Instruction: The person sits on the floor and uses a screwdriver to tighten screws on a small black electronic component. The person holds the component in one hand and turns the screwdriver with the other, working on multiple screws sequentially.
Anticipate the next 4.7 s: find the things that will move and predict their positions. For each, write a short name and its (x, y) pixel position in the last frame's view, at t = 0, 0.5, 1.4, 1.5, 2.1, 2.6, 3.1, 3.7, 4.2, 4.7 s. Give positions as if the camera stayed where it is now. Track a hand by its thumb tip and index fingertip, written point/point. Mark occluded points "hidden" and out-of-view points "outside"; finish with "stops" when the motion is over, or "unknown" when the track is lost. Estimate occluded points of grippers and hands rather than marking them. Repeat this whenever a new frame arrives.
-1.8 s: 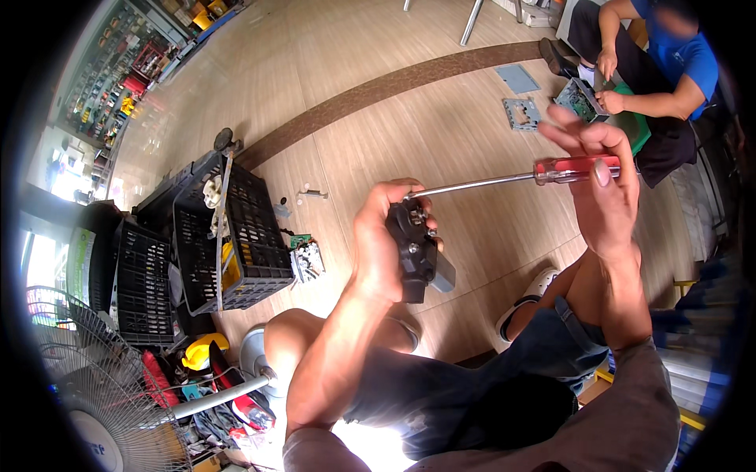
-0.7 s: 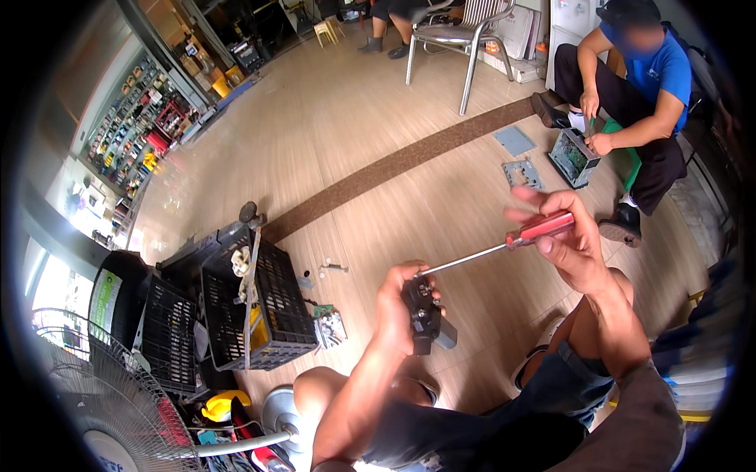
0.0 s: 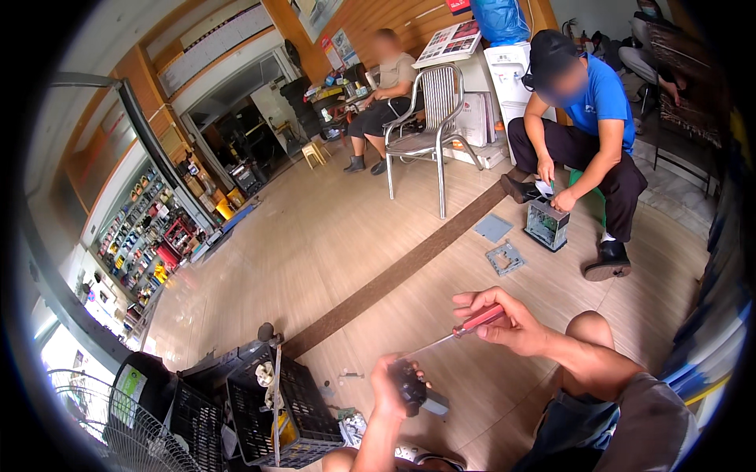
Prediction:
red-handled screwdriver: (463, 329) (466, 326) (497, 267) (505, 279) (510, 314) (505, 317) (498, 319) (504, 313) (497, 314) (496, 314)
black electronic component: (410, 387) (412, 385) (437, 366) (445, 368) (455, 380) (463, 392) (451, 390) (455, 387) (449, 388) (447, 389)
left hand: (395, 354)/(410, 356) (396, 351)/(412, 355) (408, 324)/(424, 331) (418, 328)/(432, 335) (443, 344)/(455, 350) (455, 355)/(466, 364) (439, 353)/(455, 361) (442, 348)/(459, 355) (434, 350)/(454, 354) (432, 350)/(452, 355)
right hand: (478, 322)/(476, 310) (480, 319)/(477, 304) (514, 246)/(509, 221) (516, 265)/(513, 243) (523, 295)/(525, 285) (518, 298)/(517, 275) (518, 298)/(512, 279) (525, 293)/(520, 270) (519, 300)/(511, 275) (513, 296)/(506, 275)

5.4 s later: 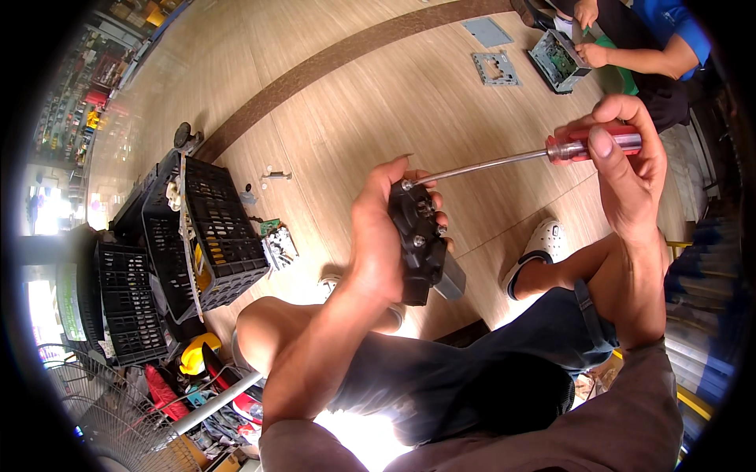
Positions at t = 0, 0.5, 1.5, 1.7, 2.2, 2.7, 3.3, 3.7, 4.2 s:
red-handled screwdriver: (555, 150) (557, 146) (554, 145) (553, 144) (537, 146) (538, 148) (528, 153) (532, 152) (539, 139)
black electronic component: (419, 242) (422, 246) (418, 243) (418, 244) (404, 244) (405, 245) (397, 247) (406, 240) (425, 229)
left hand: (398, 162)/(432, 181) (401, 166)/(434, 184) (400, 166)/(430, 185) (399, 166)/(430, 184) (385, 169)/(414, 184) (388, 174)/(414, 187) (380, 179)/(405, 191) (383, 172)/(407, 181) (400, 152)/(420, 170)
right hand: (603, 136)/(595, 104) (601, 121)/(591, 94) (610, 122)/(592, 84) (600, 122)/(590, 79) (585, 134)/(577, 89) (570, 149)/(571, 100) (560, 150)/(564, 121) (558, 137)/(561, 127) (565, 132)/(559, 113)

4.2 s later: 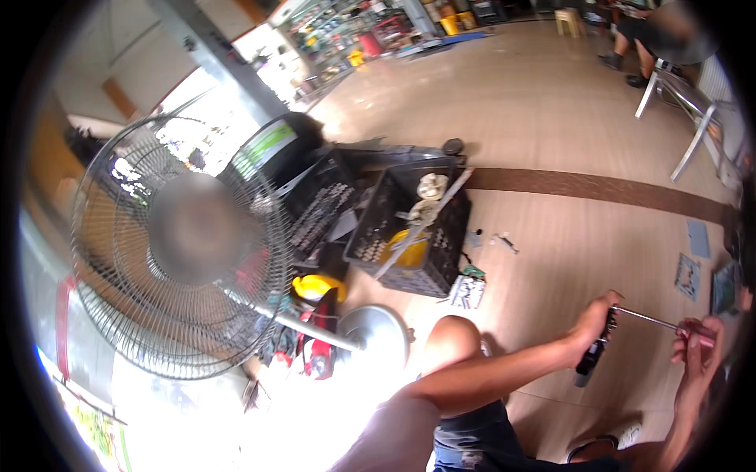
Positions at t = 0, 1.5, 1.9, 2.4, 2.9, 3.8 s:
black electronic component: (594, 349) (592, 348) (590, 350) (590, 351) (590, 349) (581, 338)
left hand: (617, 293)/(617, 312) (614, 295)/(614, 311) (611, 296)/(612, 312) (613, 297)/(614, 311) (612, 296)/(612, 311) (600, 289)/(605, 305)
right hand: (696, 332)/(700, 320) (701, 322)/(692, 334) (699, 321)/(690, 333) (703, 321)/(693, 332) (695, 329)/(699, 317) (691, 331)/(694, 322)

